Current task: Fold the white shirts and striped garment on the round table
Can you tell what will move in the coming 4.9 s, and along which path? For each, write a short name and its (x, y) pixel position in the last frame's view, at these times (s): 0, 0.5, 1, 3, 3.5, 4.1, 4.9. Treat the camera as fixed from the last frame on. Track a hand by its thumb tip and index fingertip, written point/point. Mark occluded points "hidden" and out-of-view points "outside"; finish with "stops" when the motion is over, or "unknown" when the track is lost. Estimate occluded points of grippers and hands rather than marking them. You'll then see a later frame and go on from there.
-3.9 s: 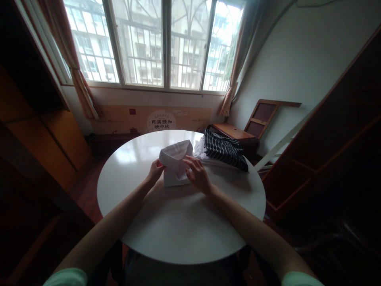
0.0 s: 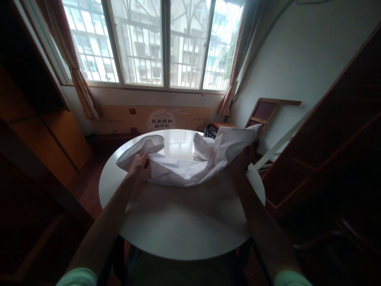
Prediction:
white collared shirt: (189, 168) (189, 149) (181, 164) (177, 177) (176, 204) (176, 205) (182, 209)
left hand: (150, 155)/(149, 163) (118, 131)/(125, 122) (181, 155)/(180, 138) (133, 126)/(137, 129) (143, 159)/(134, 158) (173, 167)/(168, 168) (178, 178)/(178, 180)

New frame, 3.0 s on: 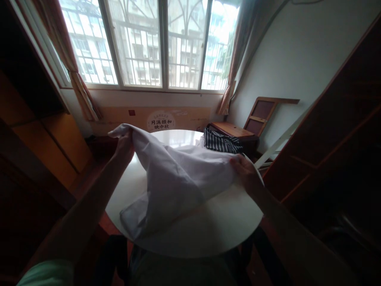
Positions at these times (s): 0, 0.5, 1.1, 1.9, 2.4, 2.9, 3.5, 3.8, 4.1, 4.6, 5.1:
white collared shirt: (179, 176) (178, 203) (178, 204) (184, 208) (187, 204) (187, 206) stops
left hand: (134, 127)/(137, 130) (144, 160)/(135, 158) (174, 167)/(169, 168) (179, 178)/(180, 179) (180, 164)/(176, 168) (181, 160)/(183, 152) (182, 162)/(176, 167) (181, 159)/(178, 164) (182, 160)/(178, 166) (183, 164)/(180, 167) (181, 163)/(181, 164)
right hand: (229, 159)/(229, 164) (225, 195)/(228, 194) (175, 169)/(175, 164) (188, 159)/(187, 156) (198, 153)/(196, 152) (202, 151)/(203, 150) (200, 151)/(200, 149) (180, 167)/(179, 168) (179, 167)/(183, 168) (183, 167)/(184, 169) (184, 165)/(183, 167)

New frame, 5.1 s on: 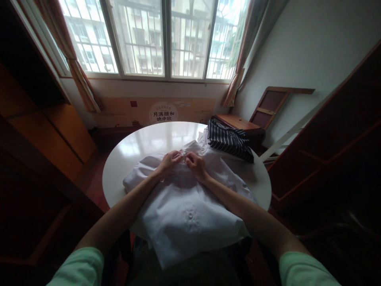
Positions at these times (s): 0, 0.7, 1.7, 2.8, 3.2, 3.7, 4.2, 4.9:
left hand: (184, 156)/(183, 158) (186, 160)/(185, 161) (185, 162)/(186, 159) (168, 145)/(167, 149) (168, 145)/(165, 150) (170, 146)/(166, 152) (172, 152)/(171, 146) (179, 159)/(182, 158)
right hand: (187, 158)/(185, 161) (185, 159)/(186, 160) (186, 156)/(188, 158) (182, 165)/(186, 168) (180, 164)/(183, 165) (182, 164)/(183, 166) (187, 161)/(186, 165) (186, 161)/(186, 164)

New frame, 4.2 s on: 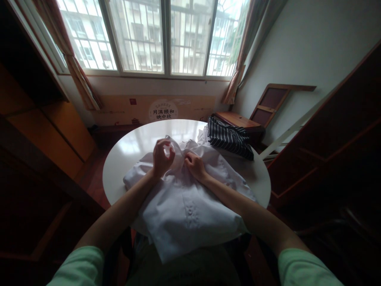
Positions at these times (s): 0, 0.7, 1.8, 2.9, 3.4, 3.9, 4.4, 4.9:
left hand: (172, 149)/(171, 144) (180, 157)/(182, 156) (180, 160)/(182, 160) (182, 159)/(184, 160) (184, 159)/(184, 158) (184, 158)/(184, 158) (174, 149)/(174, 148) (173, 150)/(173, 149)

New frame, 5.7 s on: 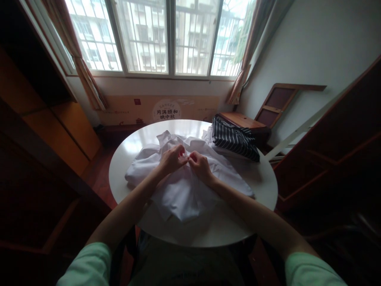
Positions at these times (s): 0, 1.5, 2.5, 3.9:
white collared shirt: (188, 176) (189, 174) (189, 174) (183, 166)
left hand: (187, 158)/(184, 155) (190, 160)/(188, 162) (188, 161)/(187, 164) (174, 143)/(173, 146)
right hand: (188, 158)/(190, 161) (192, 158)/(192, 159) (191, 160)/(192, 161) (184, 171)/(191, 173)

